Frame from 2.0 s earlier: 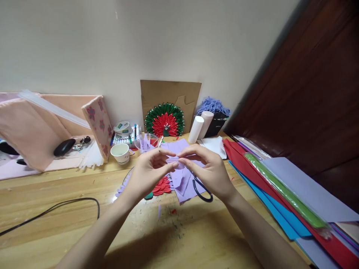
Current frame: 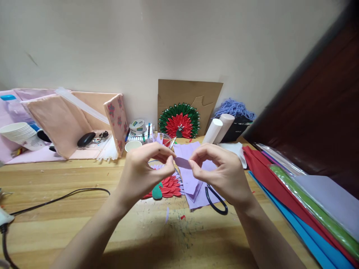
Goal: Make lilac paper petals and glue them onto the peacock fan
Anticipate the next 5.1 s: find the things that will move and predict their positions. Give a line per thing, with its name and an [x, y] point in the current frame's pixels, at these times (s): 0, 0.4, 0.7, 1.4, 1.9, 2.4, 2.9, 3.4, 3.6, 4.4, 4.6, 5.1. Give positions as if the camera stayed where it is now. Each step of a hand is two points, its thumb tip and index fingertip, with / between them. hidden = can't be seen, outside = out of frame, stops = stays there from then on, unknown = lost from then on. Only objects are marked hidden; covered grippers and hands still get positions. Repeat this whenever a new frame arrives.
left hand: [172, 159]/[176, 160] [179, 161]/[185, 165] [179, 163]/[184, 164] [183, 167]/[186, 167] [168, 152]/[172, 149] [180, 165]/[188, 160] [183, 168]/[188, 166] [174, 158]/[177, 162] [183, 163]/[184, 160] [182, 157]/[182, 163] stops
right hand: [192, 163]/[192, 165] [189, 163]/[187, 163] [188, 165]/[182, 166] [187, 165]/[188, 164] [194, 163]/[194, 164] [191, 162]/[187, 159] [193, 165]/[190, 167] [200, 162]/[199, 165] [200, 159]/[199, 161] [191, 161]/[184, 161] [191, 158]/[185, 157] [188, 163]/[180, 161]

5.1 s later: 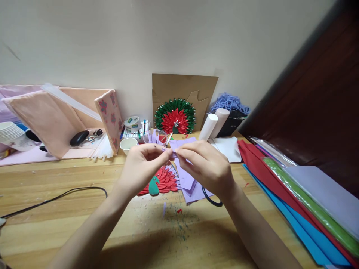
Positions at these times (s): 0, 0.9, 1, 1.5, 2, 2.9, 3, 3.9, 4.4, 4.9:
small pleated lilac paper petal: [173, 152] [179, 160] [170, 154] [177, 160] [182, 158] [180, 160] [180, 160] [179, 159] [174, 160] [173, 160]
left hand: [175, 152]/[175, 159] [171, 163]/[174, 166] [165, 158]/[166, 163] [167, 160]/[169, 163] [178, 165]/[186, 154] [177, 164]/[182, 165] [175, 164]/[181, 165] [173, 162]/[176, 165] [177, 163]/[179, 164] [177, 162]/[177, 164]
right hand: [182, 158]/[174, 157] [190, 159]/[188, 161] [199, 150]/[197, 151] [187, 158]/[187, 161] [184, 157]/[185, 161] [186, 161]/[184, 163] [187, 160]/[185, 163] [189, 158]/[186, 159] [183, 162]/[181, 164] [182, 163]/[178, 163]

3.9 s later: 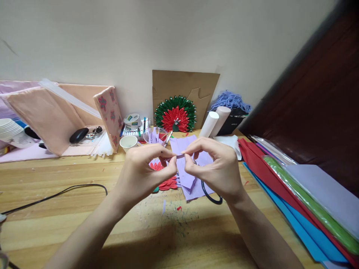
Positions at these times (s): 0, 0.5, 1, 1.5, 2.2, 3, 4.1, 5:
small pleated lilac paper petal: [180, 156] [174, 158] [174, 157] [177, 160] [182, 155] [183, 157] [180, 159] [176, 148]
left hand: [173, 160]/[177, 163] [177, 160]/[179, 162] [178, 160]/[177, 162] [174, 163]/[177, 165] [179, 162]/[186, 154] [172, 161]/[184, 153] [177, 163]/[180, 162] [174, 153]/[173, 144]
right hand: [189, 155]/[187, 157] [184, 159]/[182, 161] [183, 160]/[179, 161] [182, 162]/[182, 163] [181, 157]/[183, 158] [183, 155]/[187, 164] [186, 160]/[185, 162] [186, 151]/[185, 150]

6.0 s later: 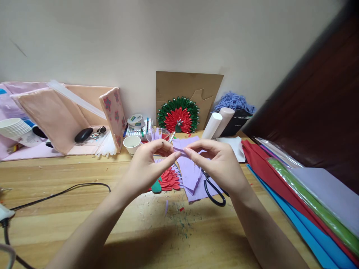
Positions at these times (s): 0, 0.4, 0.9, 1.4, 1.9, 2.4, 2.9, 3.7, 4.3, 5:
left hand: [181, 154]/[177, 156] [182, 157]/[178, 161] [182, 160]/[178, 163] [181, 151]/[177, 154] [186, 157]/[182, 161] [187, 156]/[184, 164] [189, 157]/[186, 163] [186, 153]/[184, 163] [185, 151]/[184, 160] [183, 151]/[185, 157]
right hand: [186, 150]/[183, 153] [184, 152]/[182, 156] [185, 154]/[184, 158] [184, 155]/[185, 155] [186, 149]/[186, 143] stops

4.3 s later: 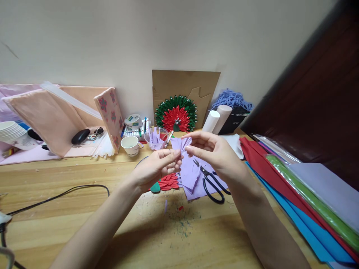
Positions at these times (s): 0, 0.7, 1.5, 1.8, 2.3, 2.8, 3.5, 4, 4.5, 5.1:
small pleated lilac paper petal: [182, 146] [180, 146] [181, 147] [181, 148] [181, 147] [182, 162] [182, 160] [181, 156] [181, 154] [182, 152]
left hand: [182, 151]/[181, 159] [179, 151]/[182, 157] [186, 153]/[182, 160] [187, 157]/[186, 161] [185, 154]/[183, 164] [180, 169]/[177, 175] [181, 170]/[182, 175] [184, 165]/[184, 171] [185, 163]/[185, 169] [184, 159]/[183, 165]
right hand: [185, 149]/[183, 140] [183, 151]/[182, 141] [185, 143]/[185, 143] [184, 144]/[183, 146] [186, 145]/[183, 141] [189, 164]/[185, 163] [190, 161]/[186, 161] [182, 154]/[181, 155] [184, 150]/[182, 146] [186, 151]/[186, 144]

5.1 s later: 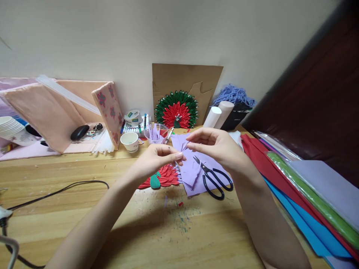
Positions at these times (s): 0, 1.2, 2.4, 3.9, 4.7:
small pleated lilac paper petal: [183, 148] hidden hidden [206, 168] [186, 164]
lilac paper sheets: [191, 165] [191, 165] [191, 165] [191, 165] [200, 157]
left hand: [185, 156]/[184, 161] [145, 168]/[148, 168] [132, 200]/[119, 175] [126, 165]/[127, 168] [191, 165]/[189, 173]
right hand: [187, 147]/[187, 140] [167, 155]/[168, 153] [193, 175]/[194, 174] [207, 164]/[208, 162] [215, 183]/[215, 175]

